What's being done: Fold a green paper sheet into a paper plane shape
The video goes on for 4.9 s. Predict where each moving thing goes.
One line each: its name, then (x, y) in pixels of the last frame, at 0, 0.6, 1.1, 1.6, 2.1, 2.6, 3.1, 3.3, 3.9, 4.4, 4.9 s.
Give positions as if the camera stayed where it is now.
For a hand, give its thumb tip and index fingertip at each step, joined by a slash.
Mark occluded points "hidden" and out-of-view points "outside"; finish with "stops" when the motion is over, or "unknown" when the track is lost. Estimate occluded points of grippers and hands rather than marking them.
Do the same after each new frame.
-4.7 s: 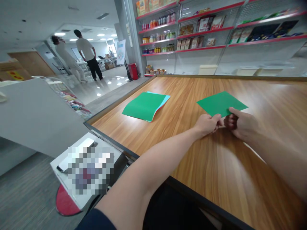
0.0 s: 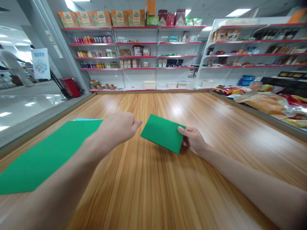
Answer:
folded green paper sheet: (163, 133) (166, 129) (160, 156) (172, 185) (155, 163) (160, 131) (163, 126) (164, 126) (159, 134) stops
right hand: (178, 128)/(183, 138) (180, 125)/(184, 136) (179, 150)/(184, 160) (165, 154)/(180, 163) (167, 151)/(179, 165) (172, 131)/(174, 138) (174, 129)/(176, 136) (173, 130)/(176, 137) (169, 136)/(172, 143) (171, 133)/(172, 139) (170, 134)/(171, 140)

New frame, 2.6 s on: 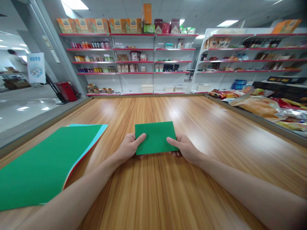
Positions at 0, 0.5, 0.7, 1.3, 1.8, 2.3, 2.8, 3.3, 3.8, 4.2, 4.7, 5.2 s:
folded green paper sheet: (155, 137) (157, 131) (158, 131) (153, 140) (154, 137) (153, 139) (156, 169) (168, 188) (161, 168) (162, 145) (158, 132) (156, 139)
left hand: (148, 136)/(145, 145) (144, 131)/(141, 143) (146, 133)/(144, 140) (137, 129)/(137, 136) (138, 130)/(137, 134) (134, 126)/(134, 133) (153, 147)/(150, 151) (162, 145)/(154, 159) (154, 138)/(150, 151) (153, 140)/(152, 152) (152, 142)/(153, 144) (145, 132)/(147, 136)
right hand: (167, 137)/(169, 143) (169, 135)/(172, 142) (168, 136)/(171, 143) (164, 142)/(167, 149) (166, 139)/(168, 145) (165, 140)/(167, 146) (176, 139)/(175, 162) (165, 157)/(177, 164) (165, 152)/(176, 160) (171, 133)/(179, 142) (169, 139)/(171, 144) (169, 142)/(174, 148)

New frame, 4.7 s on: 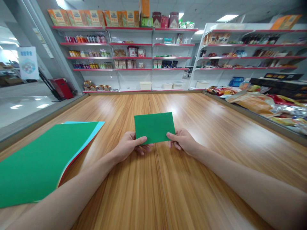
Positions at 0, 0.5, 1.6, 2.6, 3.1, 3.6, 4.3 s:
folded green paper sheet: (154, 128) (152, 135) (156, 133) (158, 127) (155, 130) (153, 141) (153, 136)
left hand: (148, 137)/(149, 140) (142, 128)/(144, 132) (148, 140)/(147, 157) (155, 149)/(155, 156) (156, 152)/(154, 159) (142, 133)/(133, 155) (147, 136)/(143, 147)
right hand: (165, 134)/(168, 140) (165, 137)/(170, 143) (165, 143)/(178, 155) (159, 149)/(167, 154) (160, 153)/(164, 156) (164, 164)/(175, 161) (161, 159)/(169, 160)

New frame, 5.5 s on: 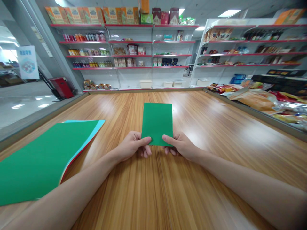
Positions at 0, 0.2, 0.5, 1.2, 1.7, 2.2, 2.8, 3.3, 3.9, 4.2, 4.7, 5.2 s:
folded green paper sheet: (157, 123) (157, 124) (155, 129) (157, 149) (157, 150) (157, 150) (157, 154) (158, 156) (158, 159) stops
left hand: (152, 138)/(149, 152) (152, 136)/(153, 143) (151, 135)/(151, 131) (150, 158)/(156, 136) (144, 169)/(154, 137) (147, 157)/(145, 128) (148, 145)/(143, 127) (146, 140)/(141, 126) (138, 132)/(138, 132) (138, 158)/(138, 161) (138, 157)/(138, 160) (139, 150)/(137, 152)
right hand: (162, 137)/(164, 149) (161, 138)/(163, 149) (164, 134)/(170, 118) (162, 168)/(152, 142) (162, 170)/(151, 146) (163, 170)/(150, 149) (167, 175)/(150, 162) unknown

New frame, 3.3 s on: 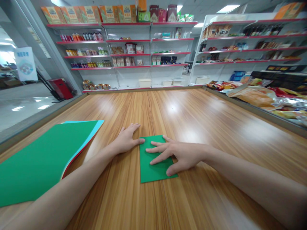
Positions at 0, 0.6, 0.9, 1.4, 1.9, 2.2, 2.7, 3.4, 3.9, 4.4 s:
left hand: (144, 139)/(140, 125) (136, 131)/(136, 131) (136, 156)/(137, 160) (137, 156)/(137, 159) (138, 149)/(136, 151) (138, 154)/(138, 155) (140, 149)/(138, 152) (138, 141)/(139, 144) (139, 137)/(138, 140) (137, 134)/(137, 137)

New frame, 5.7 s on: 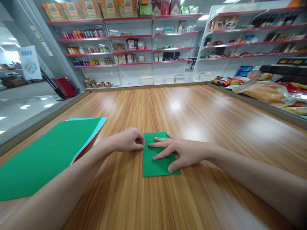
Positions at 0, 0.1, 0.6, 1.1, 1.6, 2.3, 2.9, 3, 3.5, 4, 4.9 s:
left hand: (142, 147)/(142, 150) (142, 148)/(142, 151) (140, 148)/(141, 152) (142, 150)/(143, 154) (142, 149)/(142, 152) (142, 158)/(143, 162) (144, 148)/(143, 151) (144, 148)/(142, 152) (142, 149)/(142, 154) (146, 147)/(145, 150) (145, 154)/(144, 156)

